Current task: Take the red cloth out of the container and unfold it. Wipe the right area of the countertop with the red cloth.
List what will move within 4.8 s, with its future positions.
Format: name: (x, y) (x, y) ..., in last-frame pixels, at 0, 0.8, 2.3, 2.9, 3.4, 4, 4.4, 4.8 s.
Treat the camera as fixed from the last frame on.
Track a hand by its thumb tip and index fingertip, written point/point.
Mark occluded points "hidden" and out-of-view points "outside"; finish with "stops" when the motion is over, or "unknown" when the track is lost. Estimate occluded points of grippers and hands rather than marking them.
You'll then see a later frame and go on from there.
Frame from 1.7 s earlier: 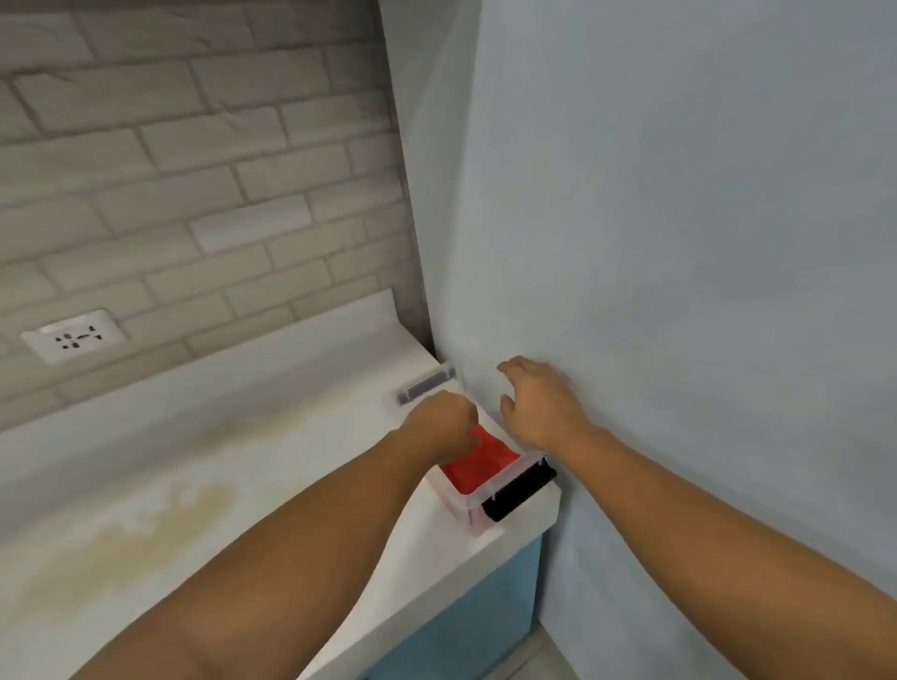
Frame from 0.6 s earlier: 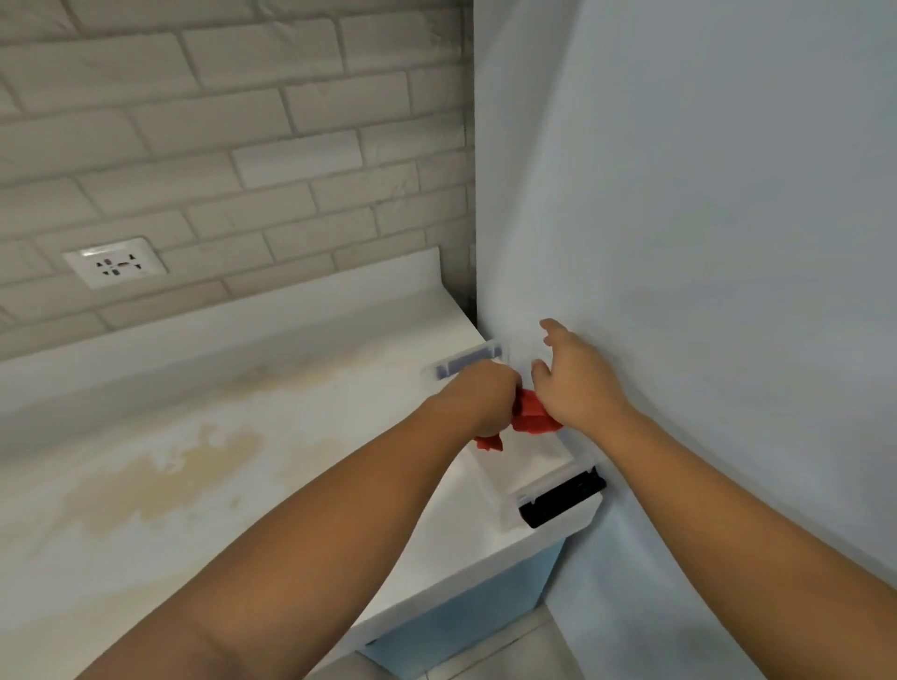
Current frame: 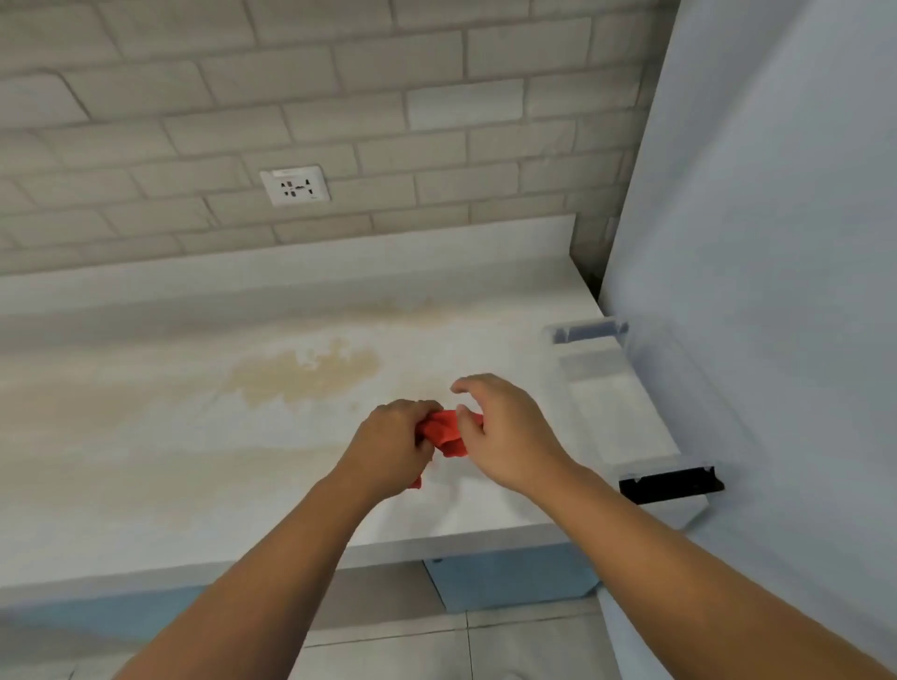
red cloth: (442, 433) (408, 511) (386, 458) (360, 449) (353, 465) (354, 442) (397, 424) (362, 411)
left hand: (419, 437)/(445, 419) (396, 477)/(406, 469) (428, 451)/(419, 416) (400, 448)/(399, 409) (395, 476)/(405, 432) (387, 456)/(397, 418) (434, 434)/(441, 397) (397, 417)/(396, 381)
right hand: (464, 404)/(454, 383) (407, 483)/(407, 466) (474, 445)/(489, 414) (475, 444)/(489, 418) (477, 443)/(490, 418) (480, 445)/(490, 416) (473, 443)/(489, 416) (466, 413)/(481, 392)

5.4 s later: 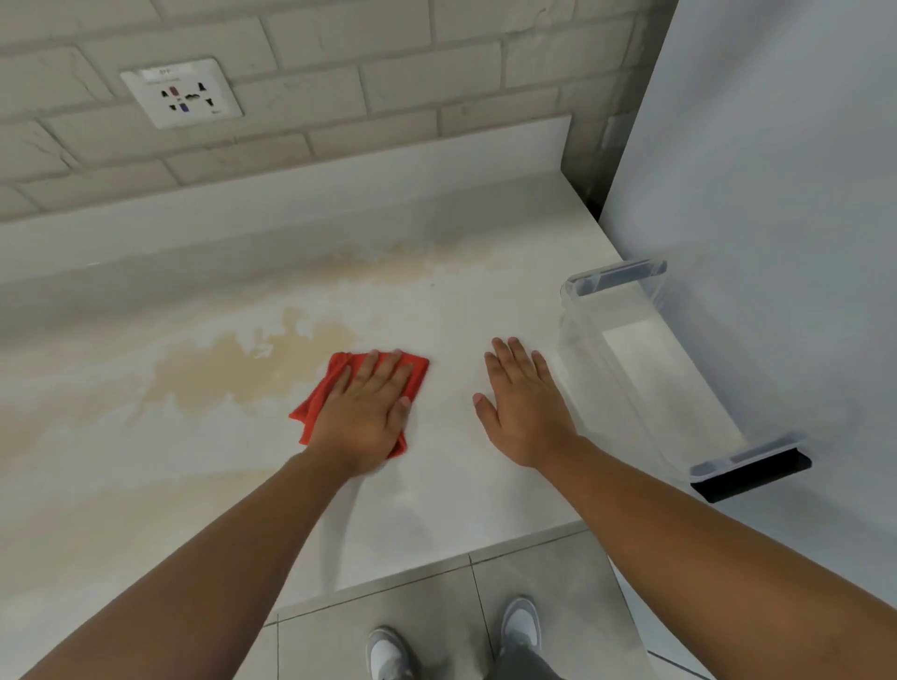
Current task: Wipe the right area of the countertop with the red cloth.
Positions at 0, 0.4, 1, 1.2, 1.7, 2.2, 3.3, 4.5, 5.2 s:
red cloth: (360, 404) (433, 403) (430, 446) (367, 446) (386, 411) (391, 323) (385, 280) (367, 280) (395, 259)
left hand: (402, 396)/(406, 357) (474, 402)/(481, 363) (473, 440)/(477, 396) (406, 435)/(408, 393) (422, 412)/(434, 374) (426, 319)/(435, 288) (419, 273)/(424, 246) (394, 278)/(406, 255) (422, 258)/(434, 237)
right hand: (481, 393)/(492, 355) (497, 412)/(508, 373) (501, 404)/(509, 366) (491, 407)/(501, 370) (472, 364)/(483, 334) (472, 310)/(493, 290) (468, 311)/(492, 292) (481, 305)/(504, 297) (485, 304)/(524, 285)

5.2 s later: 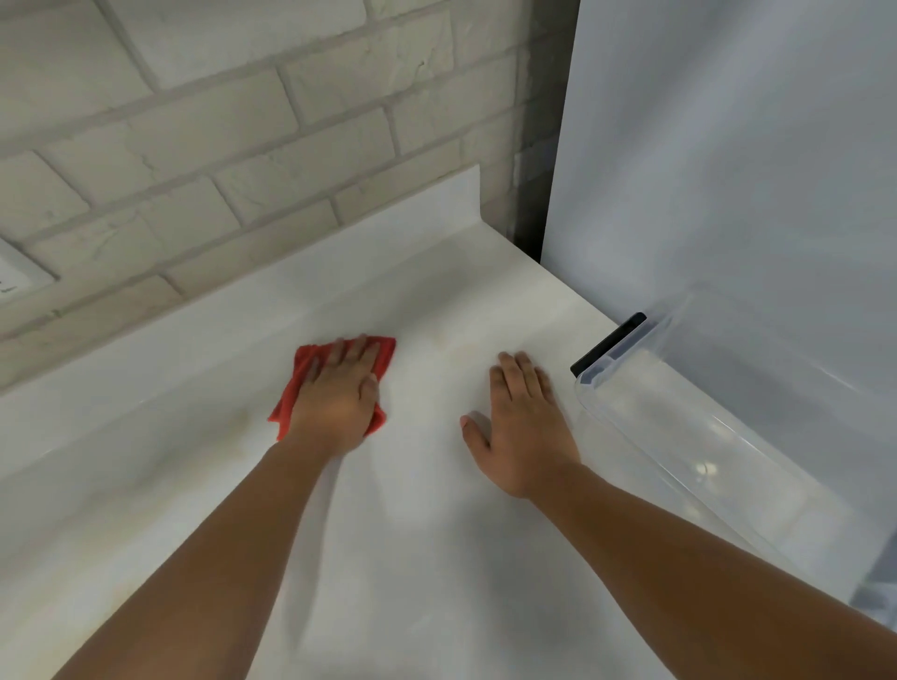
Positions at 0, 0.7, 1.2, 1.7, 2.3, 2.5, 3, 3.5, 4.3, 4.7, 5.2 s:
red cloth: (334, 387) (377, 356) (365, 381) (376, 408) (395, 374) (333, 412) (332, 352) (313, 350) (354, 336) (401, 385) (371, 431)
left hand: (369, 376)/(372, 341) (413, 344)/(419, 312) (398, 374)/(414, 345) (408, 406)/(429, 371) (428, 369)/(441, 331) (365, 404)/(377, 366) (369, 344)/(365, 308) (353, 341)/(344, 306) (384, 326)/(396, 297) (437, 380)/(453, 344) (411, 419)/(407, 372)
right hand: (468, 415)/(500, 369) (466, 411)/(499, 366) (467, 411)/(500, 367) (466, 410)/(499, 364) (464, 413)/(495, 367) (462, 413)/(494, 367) (460, 415)/(490, 368) (463, 381)/(491, 353) (453, 374)/(498, 332) (455, 379)/(484, 348) (569, 610)/(566, 542)

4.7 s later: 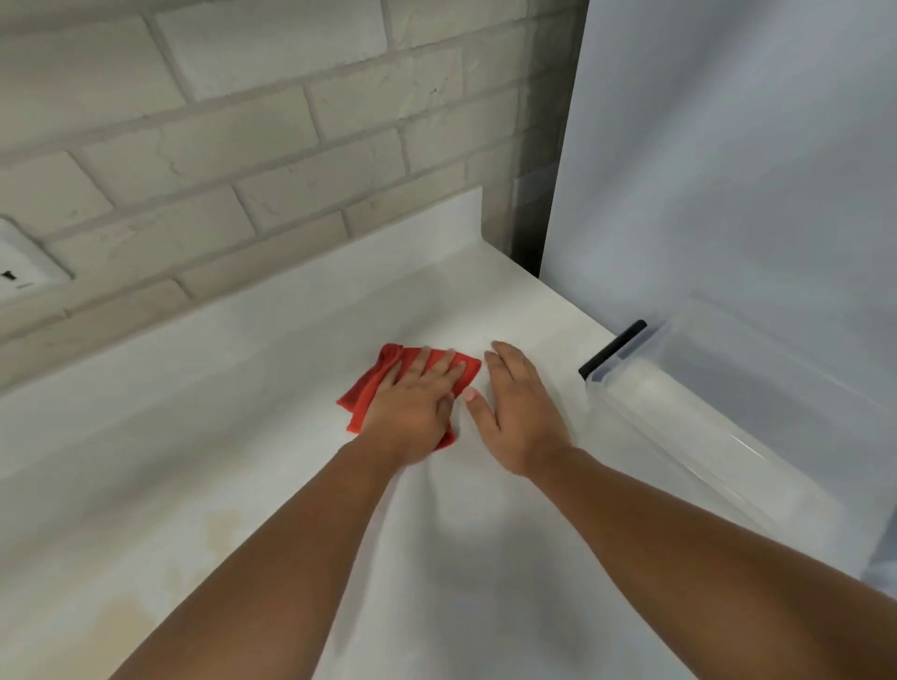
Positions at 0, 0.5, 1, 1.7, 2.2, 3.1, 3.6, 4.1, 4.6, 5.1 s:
red cloth: (408, 394) (378, 440) (446, 550) (433, 621) outside outside outside outside outside outside
left hand: (445, 389)/(460, 353) (419, 427)/(414, 381) (490, 557)/(504, 503) (476, 596)/(463, 527) outside/(594, 650) outside/(461, 646) outside outside outside outside
right hand: (466, 385)/(490, 357) (585, 615)/(578, 548) outside/(646, 607) outside/(664, 621) outside/(709, 654) outside outside outside outside outside

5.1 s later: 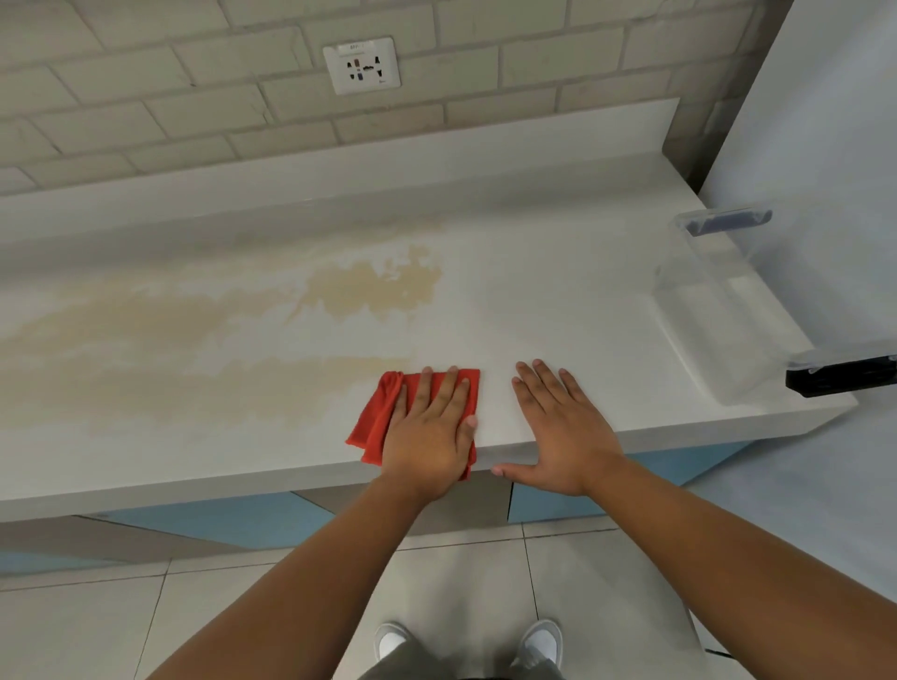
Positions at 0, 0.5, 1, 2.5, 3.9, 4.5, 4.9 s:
red cloth: (419, 419) (353, 410) (334, 430) (353, 331) (357, 319) (422, 343) (402, 298)
left hand: (470, 413)/(461, 373) (397, 395)/(384, 362) (364, 428)/(374, 387) (379, 319)/(379, 298) (388, 310)/(381, 286) (447, 348)/(457, 323) (432, 300)/(426, 262)
right hand: (494, 463)/(517, 372) (495, 464)/(517, 371) (495, 452)/(517, 371) (496, 321)/(508, 299) (499, 319)/(510, 291) (526, 301)/(532, 284) (525, 301)/(532, 284)

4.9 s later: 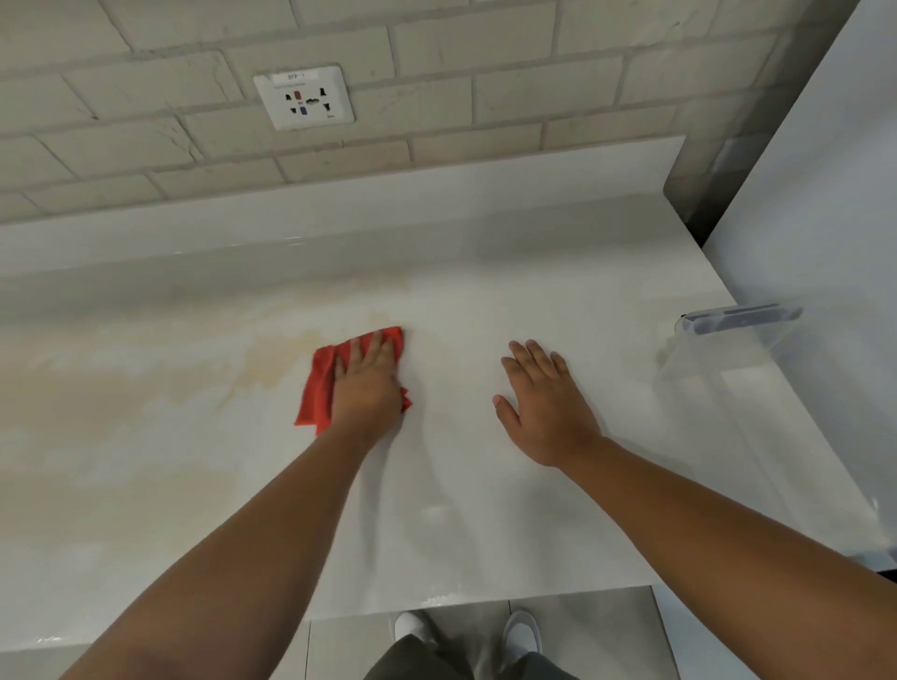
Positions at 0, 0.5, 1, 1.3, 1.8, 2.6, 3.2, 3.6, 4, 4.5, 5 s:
red cloth: (356, 380) (370, 452) (405, 394) (358, 429) (431, 406) (379, 385) (384, 339) (342, 357) (392, 344) (367, 316) (351, 338)
left hand: (393, 383)/(386, 334) (408, 461)/(412, 416) (454, 389)/(443, 349) (398, 431)/(396, 389) (474, 408)/(476, 366) (423, 381)/(421, 342) (424, 332)/(417, 300) (375, 357)/(381, 325) (434, 344)/(437, 308) (404, 311)/(402, 281) (382, 340)/(392, 309)
right hand: (501, 395)/(511, 364) (508, 397)/(509, 358) (506, 398)/(508, 355) (503, 398)/(508, 355) (506, 397)/(511, 358) (478, 352)/(481, 322) (471, 348)/(480, 309) (473, 348)/(481, 309) (470, 348)/(478, 306) (471, 348)/(479, 307) (465, 334)/(476, 302)

